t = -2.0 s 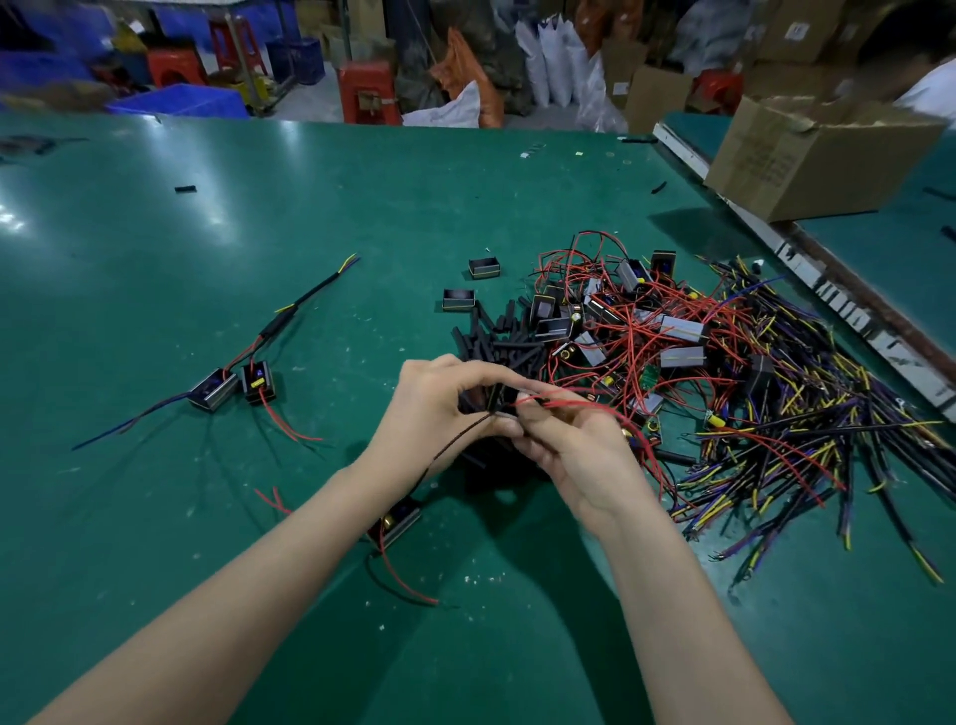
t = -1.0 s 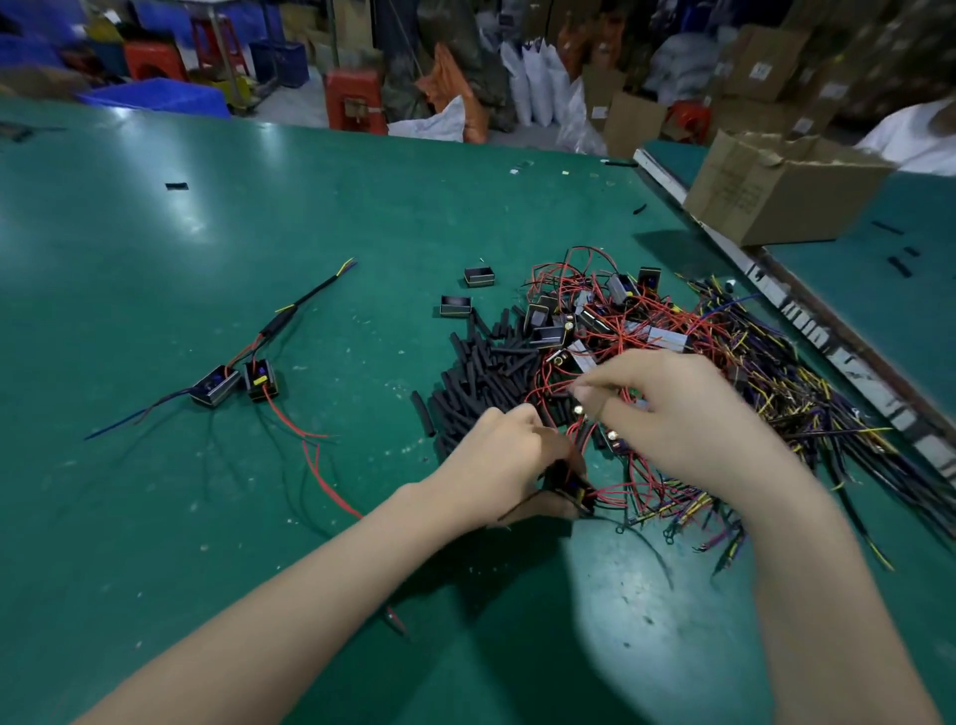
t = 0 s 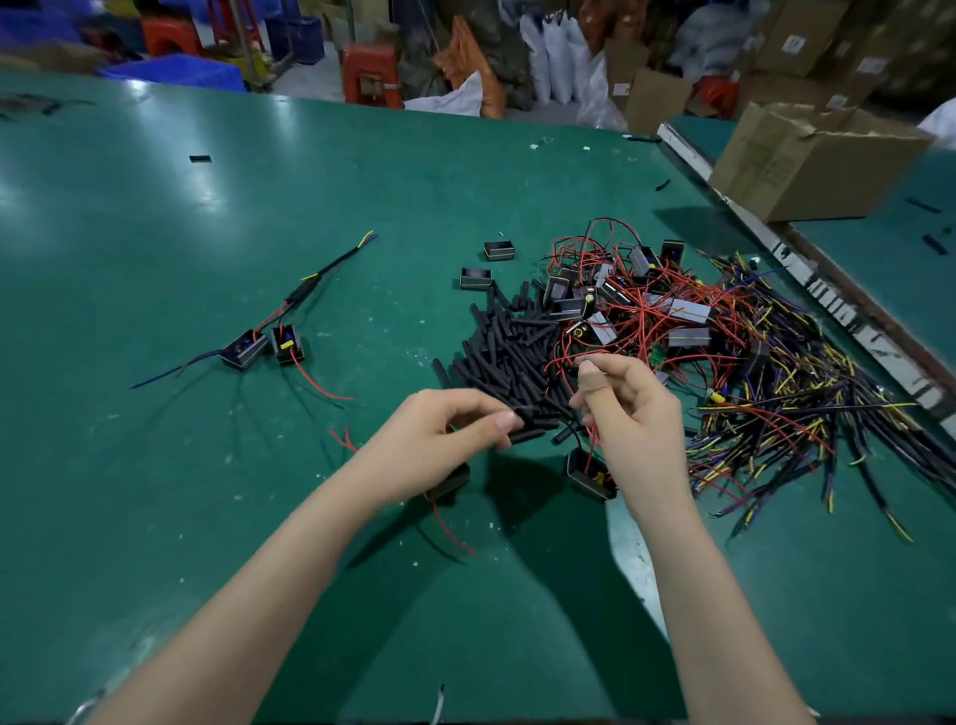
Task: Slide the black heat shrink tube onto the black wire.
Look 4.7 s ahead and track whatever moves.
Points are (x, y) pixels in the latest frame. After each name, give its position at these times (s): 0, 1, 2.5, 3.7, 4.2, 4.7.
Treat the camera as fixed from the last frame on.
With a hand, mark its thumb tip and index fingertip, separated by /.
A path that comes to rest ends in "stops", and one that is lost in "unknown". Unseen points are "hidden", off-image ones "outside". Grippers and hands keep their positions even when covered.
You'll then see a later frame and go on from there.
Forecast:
black box module with red and black wires: (590, 474) (579, 492) hidden hidden hidden hidden
black box module with red and black wires: (448, 481) (425, 474) (459, 507) (459, 504) (449, 489) (447, 500)
left hand: (514, 416)/(517, 429) (480, 420)/(487, 417) (528, 421)/(542, 415) (536, 423)/(537, 420) (518, 424)/(520, 435) (521, 424)/(525, 419)
right hand: (584, 366)/(579, 365) (552, 393)/(546, 393) (546, 418)/(535, 413) (546, 418)/(539, 420) (536, 428)/(529, 403) (539, 424)/(528, 427)

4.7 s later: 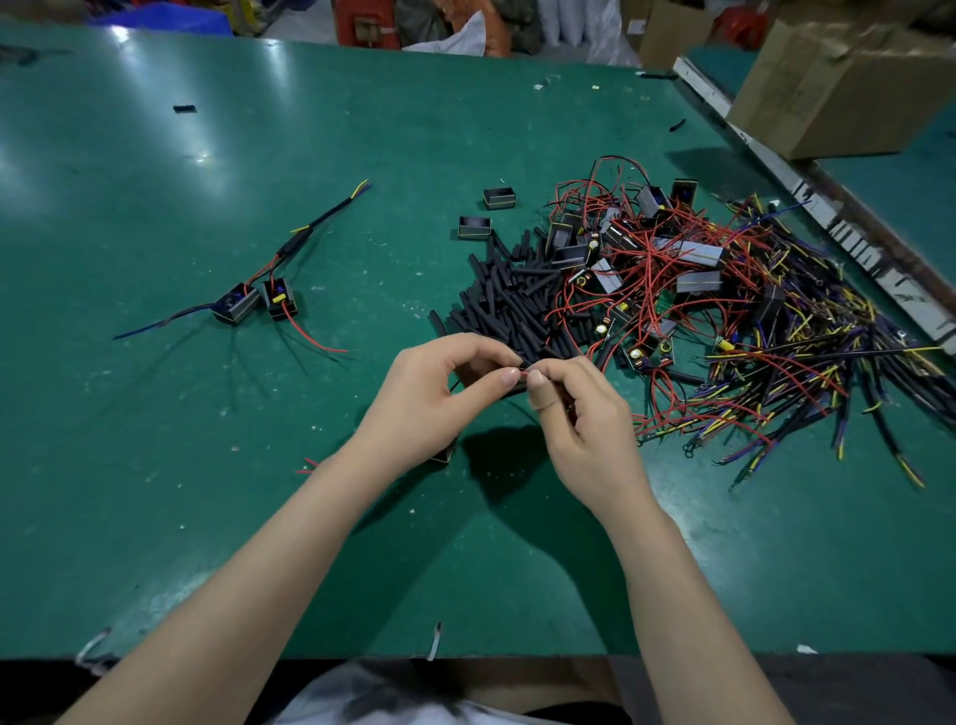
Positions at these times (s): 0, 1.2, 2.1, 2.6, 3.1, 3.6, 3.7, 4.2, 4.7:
black box module with red and black wires: (444, 451) (412, 445) (410, 458) (418, 442) (405, 455) (425, 449) (426, 448) hidden hidden
left hand: (516, 372)/(520, 368) (496, 367)/(500, 380) (498, 359)/(507, 367) (509, 343)/(502, 378) (493, 375)/(476, 382) (493, 362)/(497, 379) (493, 363)/(499, 377) (490, 370)/(500, 365) (505, 366)/(509, 380)
right hand: (536, 373)/(525, 377) (533, 369)/(523, 366) (518, 357)/(514, 367) (520, 355)/(514, 360) (506, 360)/(503, 372) (514, 365)/(512, 368) stops

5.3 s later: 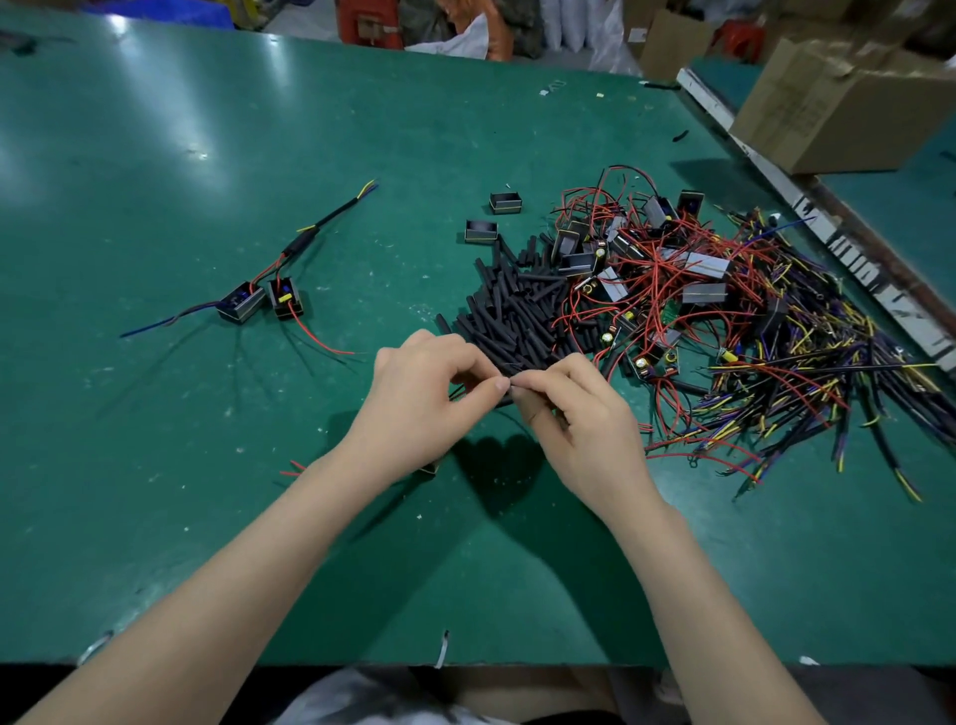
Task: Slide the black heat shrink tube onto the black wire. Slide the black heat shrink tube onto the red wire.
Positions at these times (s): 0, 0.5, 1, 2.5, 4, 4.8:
black box module with red and black wires: hidden (585, 467) hidden (556, 463) (492, 462) (479, 472)
black box module with red and black wires: (430, 466) (432, 456) (434, 444) (424, 440) hidden hidden
left hand: (508, 376)/(503, 391) (510, 391)/(508, 397) (507, 380)/(510, 393) (486, 353)/(482, 368) (481, 350)/(503, 373) (509, 383)/(533, 400)
right hand: (523, 386)/(515, 373) (511, 394)/(505, 414) (519, 378)/(515, 363) (513, 350)/(508, 349) (514, 375)/(506, 327) (522, 376)/(496, 369)

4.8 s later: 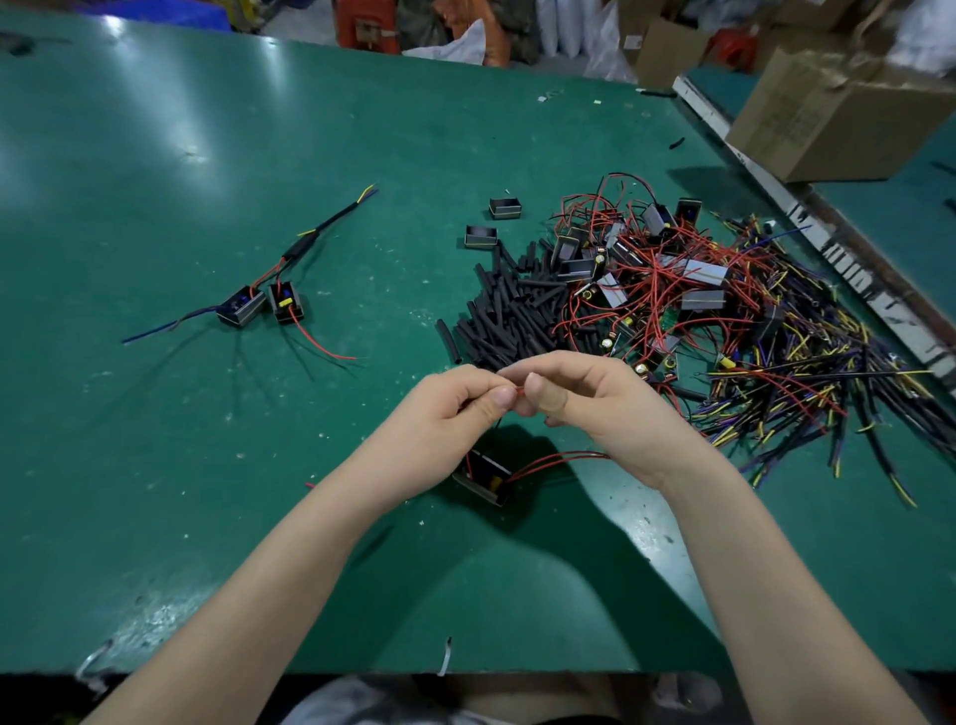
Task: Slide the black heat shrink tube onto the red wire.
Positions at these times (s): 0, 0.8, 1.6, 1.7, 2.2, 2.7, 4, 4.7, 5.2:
black box module with red and black wires: (482, 478) (483, 498) (449, 502) (449, 494) (441, 488) (430, 479) (445, 492) (438, 492) (433, 492)
left hand: (512, 390)/(536, 407) (520, 395)/(536, 421) (509, 391)/(524, 420) (503, 386)/(524, 407) (512, 381)/(516, 411) (475, 370)/(481, 403) (476, 373)/(477, 405) (487, 391)/(479, 421) (475, 375)/(473, 409)
right hand: (525, 384)/(500, 376) (523, 391)/(509, 393) (540, 338)/(531, 343) (522, 358)/(507, 357) (507, 366)/(505, 389) (504, 367)/(498, 335) (498, 361)/(488, 354) (494, 377)/(482, 403) (493, 361)/(485, 371)

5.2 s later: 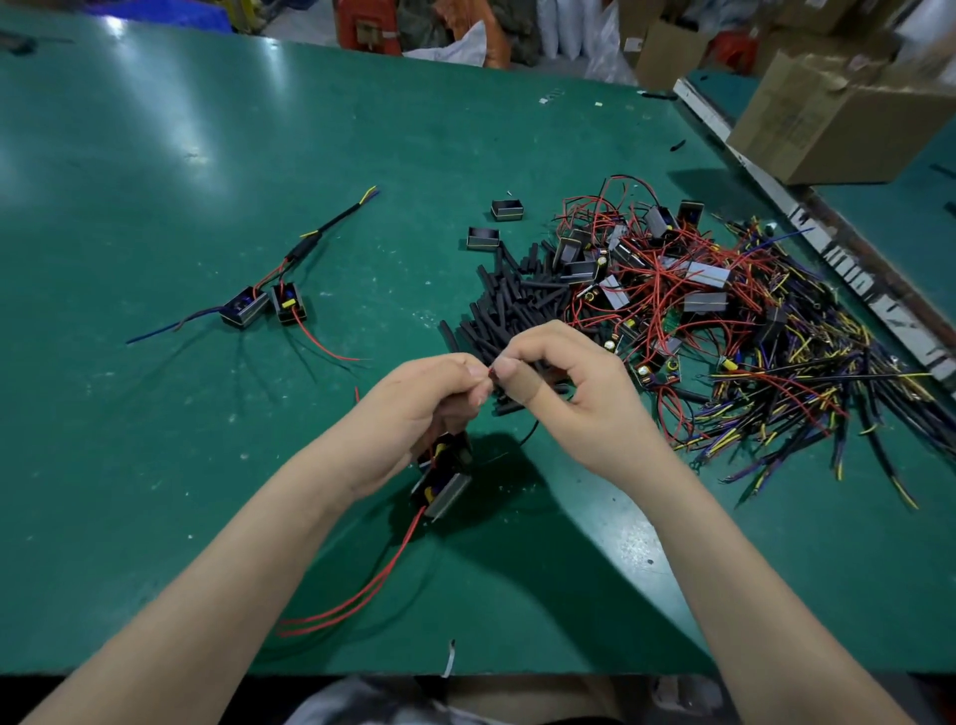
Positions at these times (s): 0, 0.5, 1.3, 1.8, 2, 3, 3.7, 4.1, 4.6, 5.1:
black box module with red and black wires: (441, 492) (424, 472) (419, 475) (415, 476) (417, 482) (412, 475) (453, 476) (451, 466) (442, 463) (443, 480)
black box module with red and black wires: (450, 451) hidden hidden (445, 451) (448, 456) hidden (422, 451) (421, 447) (462, 422) (456, 430)
left hand: (483, 374)/(481, 408) (483, 373)/(473, 410) (503, 397)/(470, 421) (482, 377)/(475, 417) (488, 380)/(482, 419) (497, 382)/(480, 420) (449, 348)/(472, 361) (439, 346)/(465, 360) (479, 354)/(501, 352) (491, 367)/(512, 378)
right hand: (501, 360)/(492, 371) (506, 367)/(495, 370) (499, 399)/(491, 411) (505, 380)/(498, 364) (501, 374)/(493, 381) (494, 380)/(489, 389) (493, 398)/(485, 386) (489, 373)/(471, 371) (492, 381)/(486, 352) (506, 370)/(503, 353)

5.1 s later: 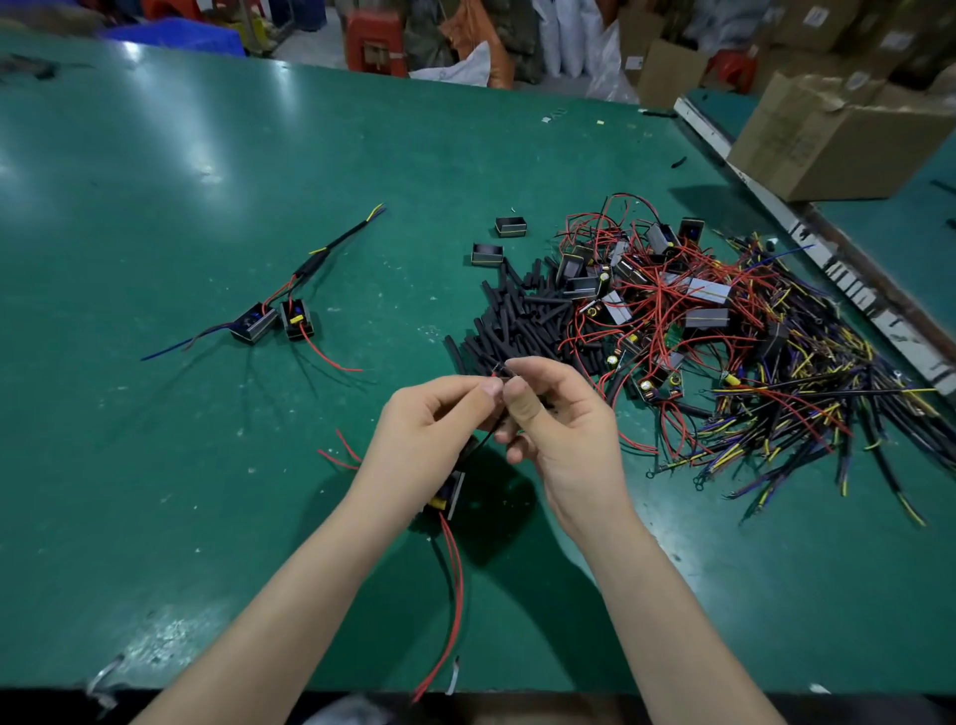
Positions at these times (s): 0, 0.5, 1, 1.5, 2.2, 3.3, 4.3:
black box module with red and black wires: (445, 493) (435, 492) (425, 492) (401, 500) (412, 503) (388, 498) (390, 496)
black box module with red and black wires: (459, 444) (453, 451) (448, 459) (433, 470) (445, 487) (420, 486) (424, 479)
left hand: (493, 382)/(513, 393) (496, 379)/(520, 389) (488, 369)/(493, 387) (497, 392)/(492, 407) (487, 390)/(496, 404) (479, 396)/(472, 417) (479, 391)/(477, 407)
right hand: (507, 385)/(504, 368) (521, 378)/(517, 400) (531, 377)/(527, 364) (509, 401)/(512, 406) (531, 393)/(505, 375) (494, 403)/(481, 408) (484, 387)/(472, 422)

